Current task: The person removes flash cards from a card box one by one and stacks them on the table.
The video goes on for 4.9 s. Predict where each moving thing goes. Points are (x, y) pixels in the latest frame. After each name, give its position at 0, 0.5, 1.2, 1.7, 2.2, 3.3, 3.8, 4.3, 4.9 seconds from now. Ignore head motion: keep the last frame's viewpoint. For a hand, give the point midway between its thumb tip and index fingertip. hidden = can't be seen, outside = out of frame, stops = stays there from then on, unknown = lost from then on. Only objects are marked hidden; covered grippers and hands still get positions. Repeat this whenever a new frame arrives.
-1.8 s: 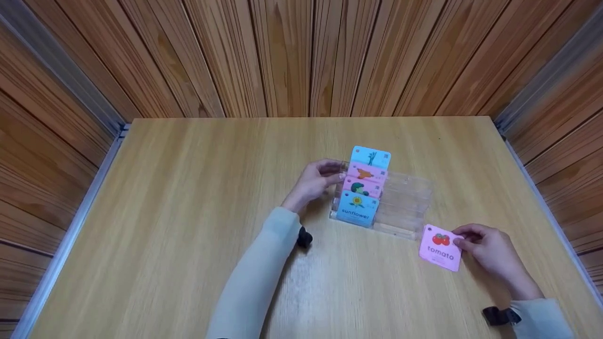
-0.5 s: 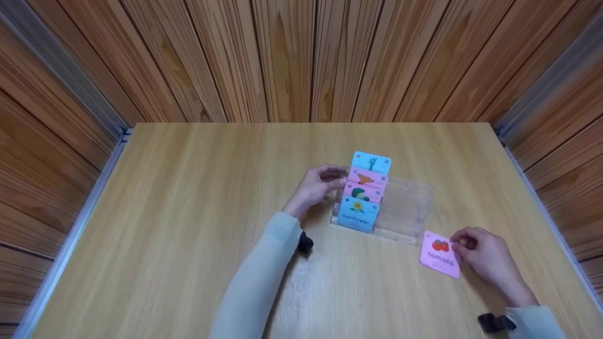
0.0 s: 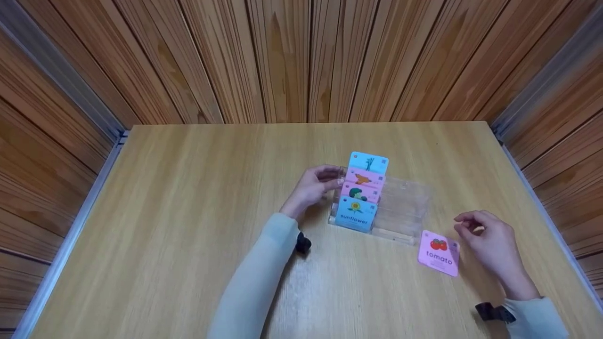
blue bamboo flash card: (368, 165) (368, 165) (368, 165) (368, 165) (368, 165) (369, 166) (380, 162) (426, 172) (454, 212)
right hand: (460, 225) (445, 200) (426, 181) (407, 165) (391, 161) (389, 165) (406, 159) (453, 166) (478, 205)

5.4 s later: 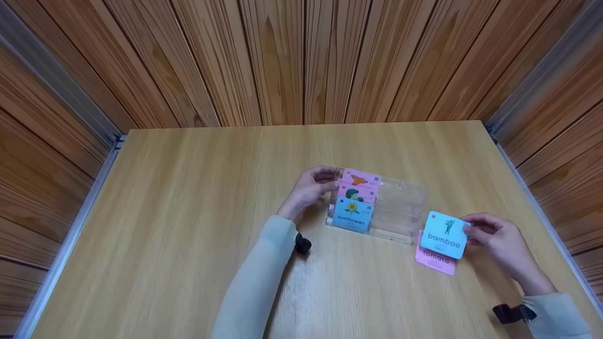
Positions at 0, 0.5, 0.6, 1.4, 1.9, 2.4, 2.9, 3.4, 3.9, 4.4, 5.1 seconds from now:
blue bamboo flash card: (445, 235) (438, 248) (438, 249) (434, 251) (432, 251) stops
right hand: (467, 225) (461, 235) (460, 236) (456, 242) (457, 244) (458, 229) (444, 209) (415, 193) (391, 182) (383, 184) (378, 186)

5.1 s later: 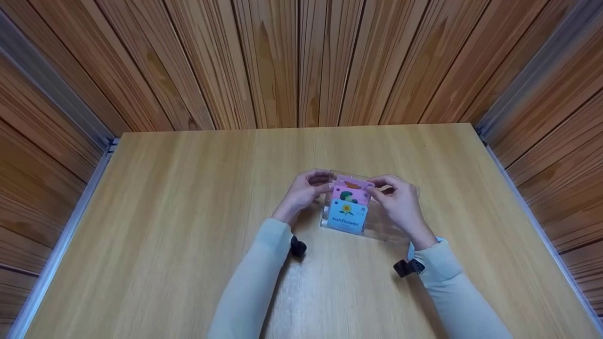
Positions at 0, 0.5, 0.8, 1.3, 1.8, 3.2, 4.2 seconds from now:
pink carrot flash card: (353, 186) (357, 182) (366, 178) (395, 178) (421, 199) (434, 248) (425, 251)
right hand: (372, 188) (377, 182) (389, 176) (420, 177) (446, 196) (454, 238) (445, 244)

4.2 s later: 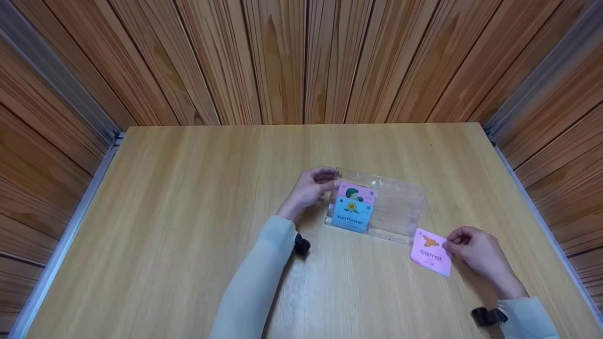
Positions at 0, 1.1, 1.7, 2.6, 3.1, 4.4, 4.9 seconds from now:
right hand: (451, 244) (452, 222) (432, 213) (389, 200) (380, 199) (372, 201) (383, 196)

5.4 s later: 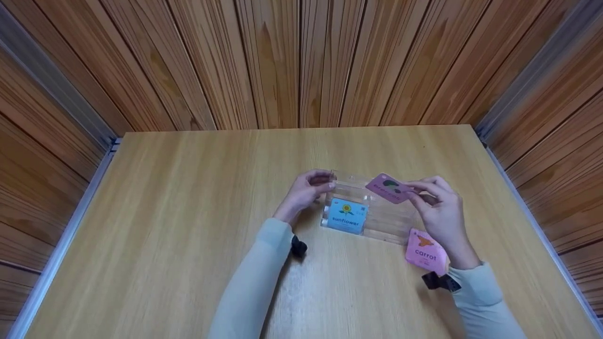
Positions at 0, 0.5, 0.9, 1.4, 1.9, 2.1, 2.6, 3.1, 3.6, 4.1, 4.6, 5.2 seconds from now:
pink broccoli flash card: (389, 188) (418, 193) (441, 198) (446, 220) (437, 236) (432, 241) (427, 247) stops
right hand: (411, 191) (442, 195) (465, 200) (469, 216) (456, 229) (453, 233) (446, 238) (443, 243) (445, 238) (440, 228) (420, 219) (386, 215)

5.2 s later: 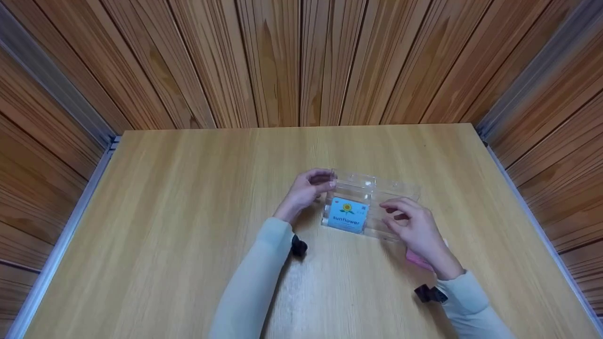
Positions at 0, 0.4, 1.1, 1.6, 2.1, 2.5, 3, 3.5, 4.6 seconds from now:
blue sunflower flash card: (348, 215) (348, 215) (347, 216) (346, 218) (358, 210) (382, 213) (418, 224) (429, 239) (427, 249)
right hand: (387, 214) (373, 211) (367, 214) (364, 214) (379, 209) (404, 211) (440, 221) (452, 232) (444, 238)

